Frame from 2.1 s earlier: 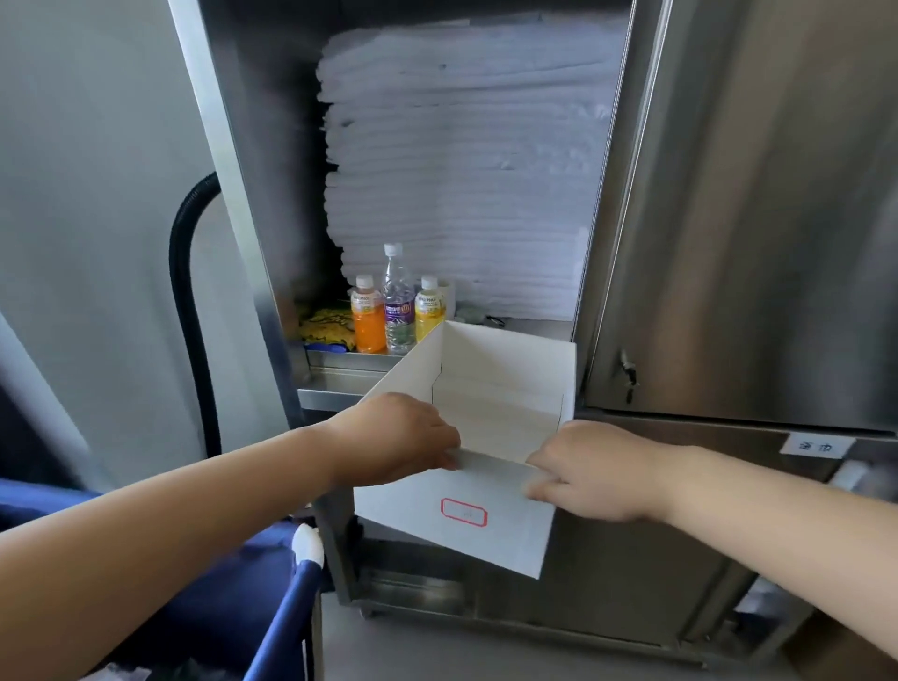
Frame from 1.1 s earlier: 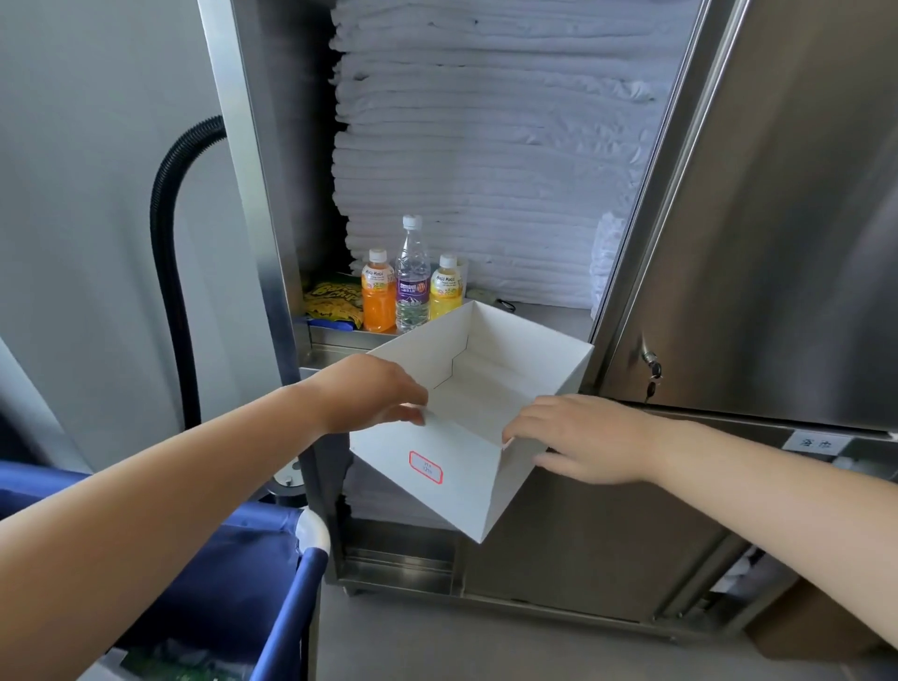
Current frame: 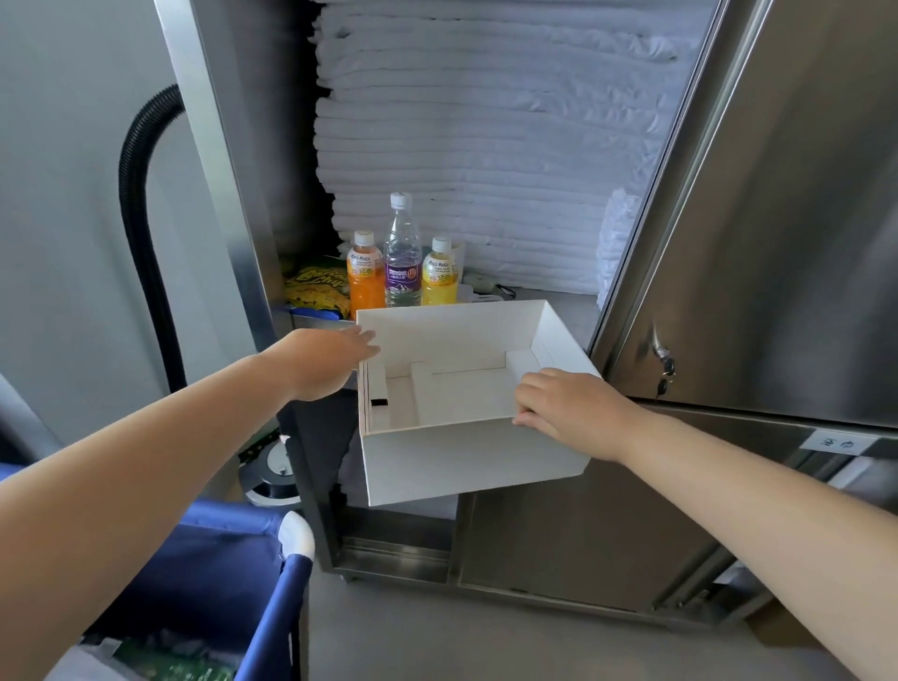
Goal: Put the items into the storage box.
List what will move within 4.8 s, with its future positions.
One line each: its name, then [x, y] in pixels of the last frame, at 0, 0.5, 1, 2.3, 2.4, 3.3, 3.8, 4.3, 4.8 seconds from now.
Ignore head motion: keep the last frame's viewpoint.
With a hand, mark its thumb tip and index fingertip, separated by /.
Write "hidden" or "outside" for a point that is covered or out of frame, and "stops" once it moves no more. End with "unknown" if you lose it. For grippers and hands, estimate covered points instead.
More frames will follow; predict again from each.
white cardboard storage box: [470, 400] [465, 382] [457, 382] [454, 352] [455, 352] [454, 356] [454, 350] [454, 354] [454, 358]
left hand: [348, 359]/[383, 337] [382, 329]/[376, 294] [373, 321]/[366, 303] [415, 307]/[419, 264] [414, 311]/[419, 273] [410, 303]/[421, 274] stops
right hand: [511, 417]/[529, 413] [499, 401]/[517, 399] [473, 409]/[464, 397] [474, 304]/[464, 289] [475, 298]/[460, 291] [477, 303]/[467, 302] [496, 279]/[481, 273] [498, 290]/[477, 273] [497, 291]/[480, 282]

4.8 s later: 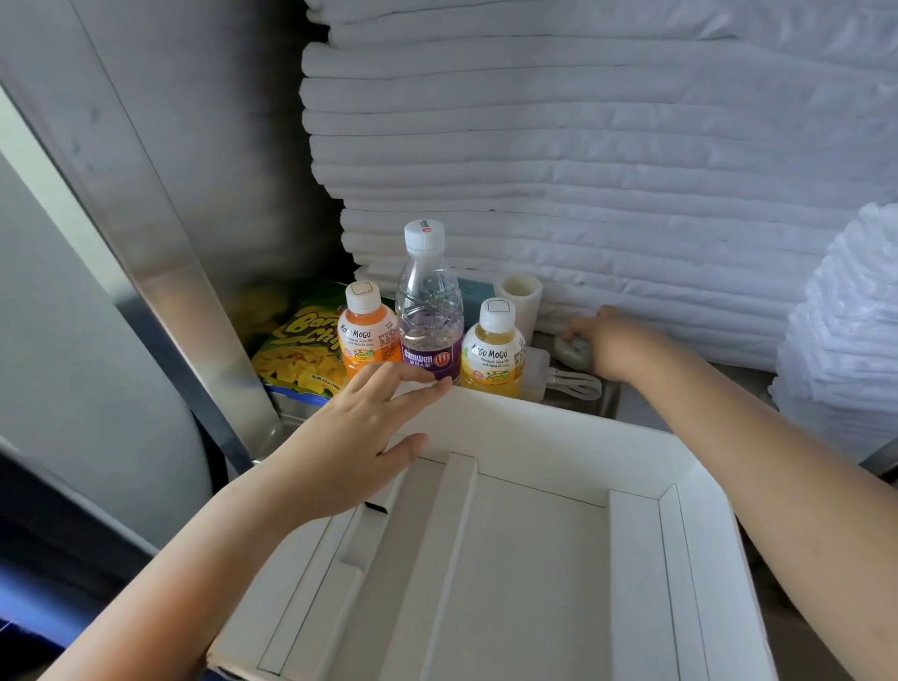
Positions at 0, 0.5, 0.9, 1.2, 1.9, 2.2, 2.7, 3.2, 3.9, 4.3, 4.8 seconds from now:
white cardboard storage box: [502, 557] [501, 557] [501, 559] [512, 574] [534, 594] [531, 593] stops
pale green oval case with carabiner: [574, 351] [592, 357] [604, 322] [593, 354] [425, 577] [380, 625] [362, 642] [355, 650] [363, 633] [361, 636] [366, 619]
left hand: [429, 428]/[453, 368] [431, 427]/[455, 365] [429, 428]/[454, 370] [426, 422]/[452, 366] [397, 402]/[445, 374] [399, 404]/[444, 372] [412, 414]/[444, 371] stops
right hand: [588, 358]/[561, 336] [592, 364]/[589, 335] [641, 333]/[605, 292] [603, 394]/[588, 334] [468, 549]/[412, 551] [412, 582]/[342, 592] [391, 613]/[323, 619] [383, 589]/[324, 630] [393, 574]/[363, 581] [388, 579]/[386, 567] [405, 530]/[367, 561]

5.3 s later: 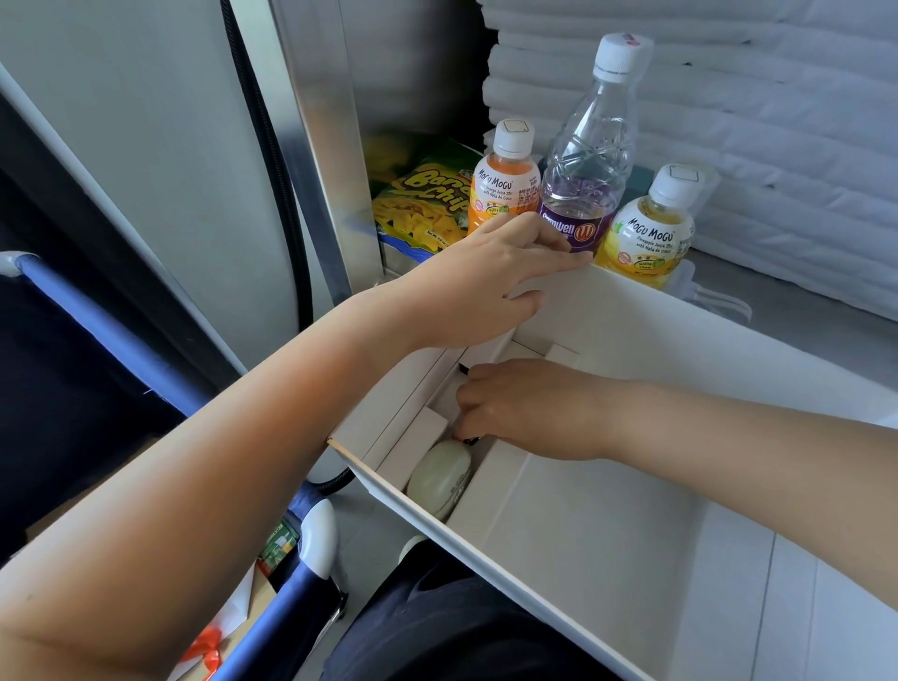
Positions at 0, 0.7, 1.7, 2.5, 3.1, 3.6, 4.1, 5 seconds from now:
white cardboard storage box: [617, 489] [617, 485] [610, 471] [628, 450] [619, 441] [625, 446] [625, 440] [622, 425]
green bag of banana chips: [424, 201] [424, 201] [424, 201] [431, 189] [429, 184] [434, 183] [450, 173] [451, 179]
left hand: [539, 286]/[587, 243] [533, 283]/[588, 246] [493, 280]/[536, 256] [441, 273]/[451, 217] [442, 236]/[464, 201] [431, 210]/[452, 161] [417, 179]/[444, 126] [401, 215]/[436, 155]
right hand: [493, 409]/[453, 429] [481, 433]/[469, 404] [678, 332]/[643, 302] [665, 326]/[641, 301] [663, 326]/[640, 306] [669, 333]/[641, 305] stops

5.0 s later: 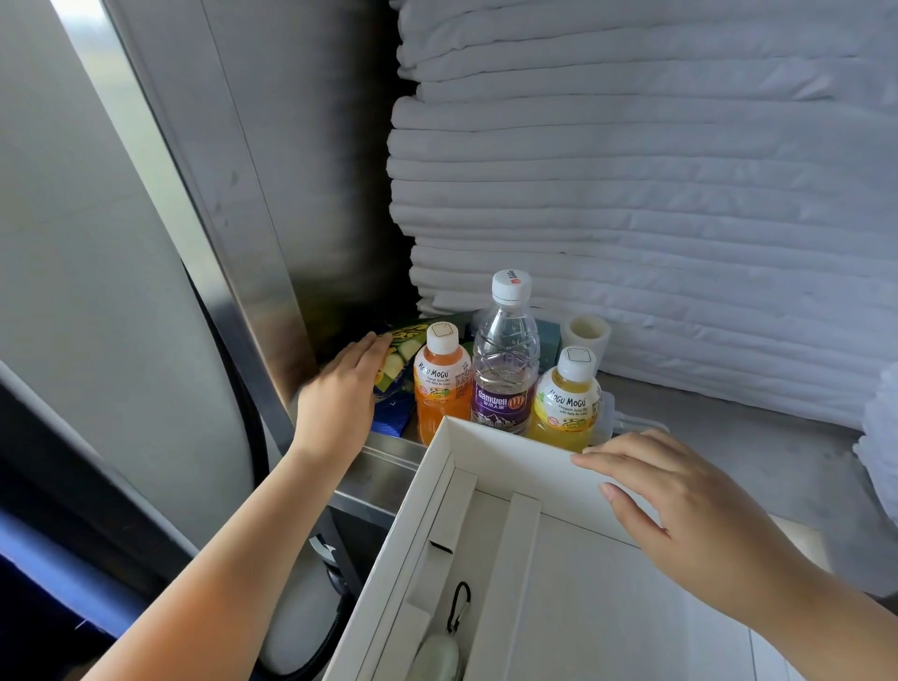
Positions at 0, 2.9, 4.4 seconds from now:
white cardboard storage box: [589, 593] [582, 660] [582, 660]
green bag of banana chips: [396, 358] [596, 645] [670, 639]
left hand: [355, 397]/[379, 343] [441, 612]/[526, 588] outside/[631, 606]
right hand: [606, 490]/[576, 464] [682, 562]/[731, 591] [637, 474]/[650, 492]

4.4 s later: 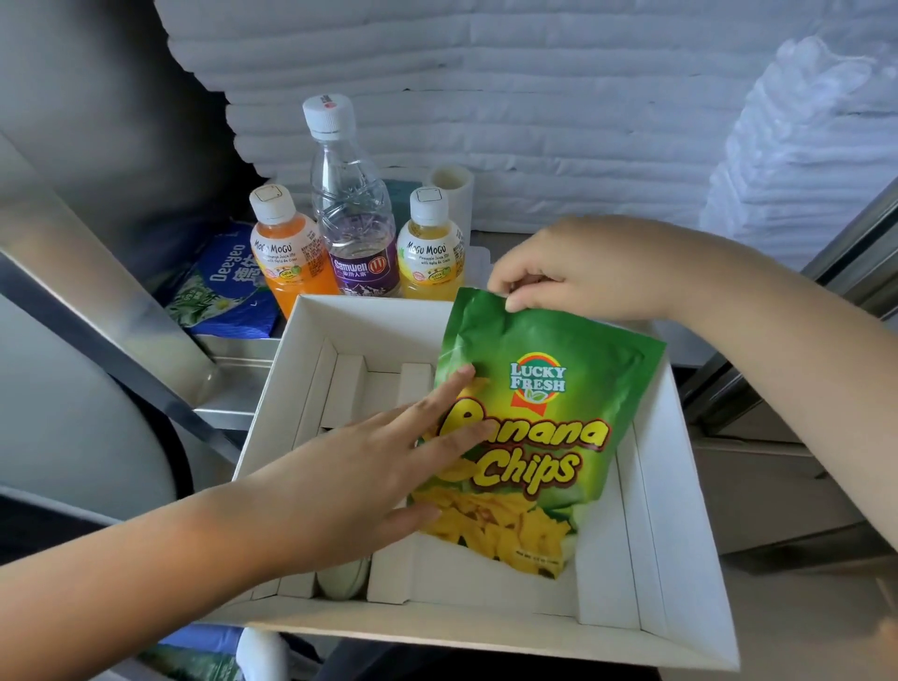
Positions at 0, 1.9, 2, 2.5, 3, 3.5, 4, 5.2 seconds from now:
green bag of banana chips: [526, 433] [510, 497] [508, 498] [507, 498] [502, 495] [499, 494] [498, 491] [487, 478]
left hand: [451, 512]/[498, 419] [467, 453]/[479, 380] [471, 454]/[493, 382] [541, 518]/[595, 483] [564, 543]/[582, 496] [567, 539]/[575, 509] [591, 543]/[575, 525] unknown

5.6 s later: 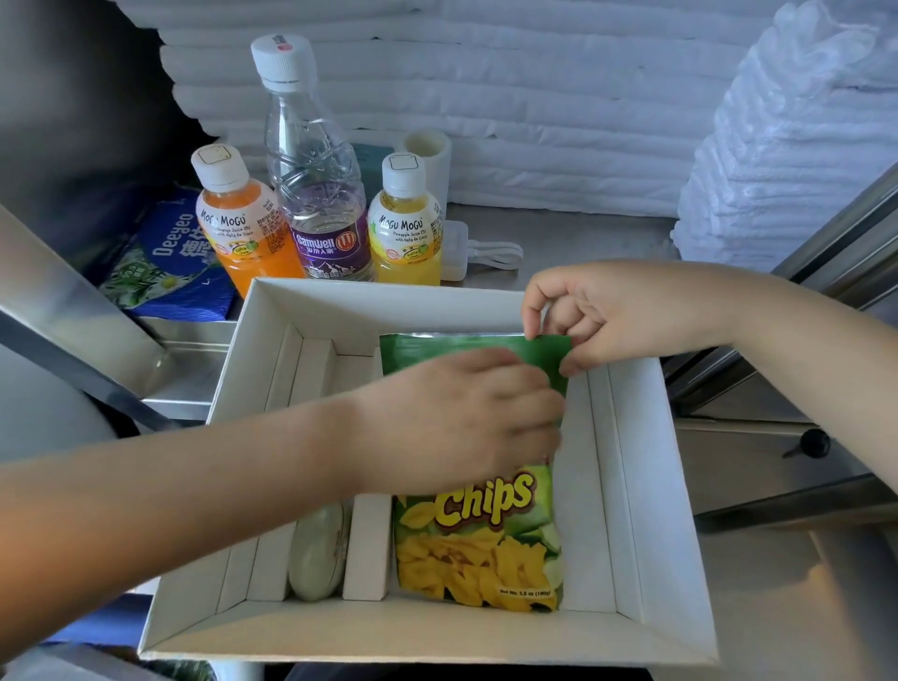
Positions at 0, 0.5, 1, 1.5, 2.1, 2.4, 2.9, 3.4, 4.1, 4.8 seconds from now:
green bag of banana chips: [474, 475] [480, 474] [474, 476] [473, 476] [470, 477] [471, 474] [472, 476] [442, 475] [467, 474] [471, 481]
left hand: [513, 424]/[529, 425] [527, 361]/[509, 338] [553, 377]/[520, 361] [548, 417]/[518, 368] [532, 392]/[541, 342] [528, 410]/[521, 361] [532, 458]/[542, 380] [504, 477]/[537, 385] [402, 520]/[450, 394] [421, 526]/[437, 426]
right hand: [550, 376]/[522, 343] [562, 393]/[534, 339] [536, 398]/[529, 400] [547, 409]/[534, 407] [550, 403]/[549, 400] [540, 436]/[536, 439] [557, 514]/[554, 517] [552, 532]/[535, 526] [508, 418]/[497, 400] [431, 390]/[377, 392]

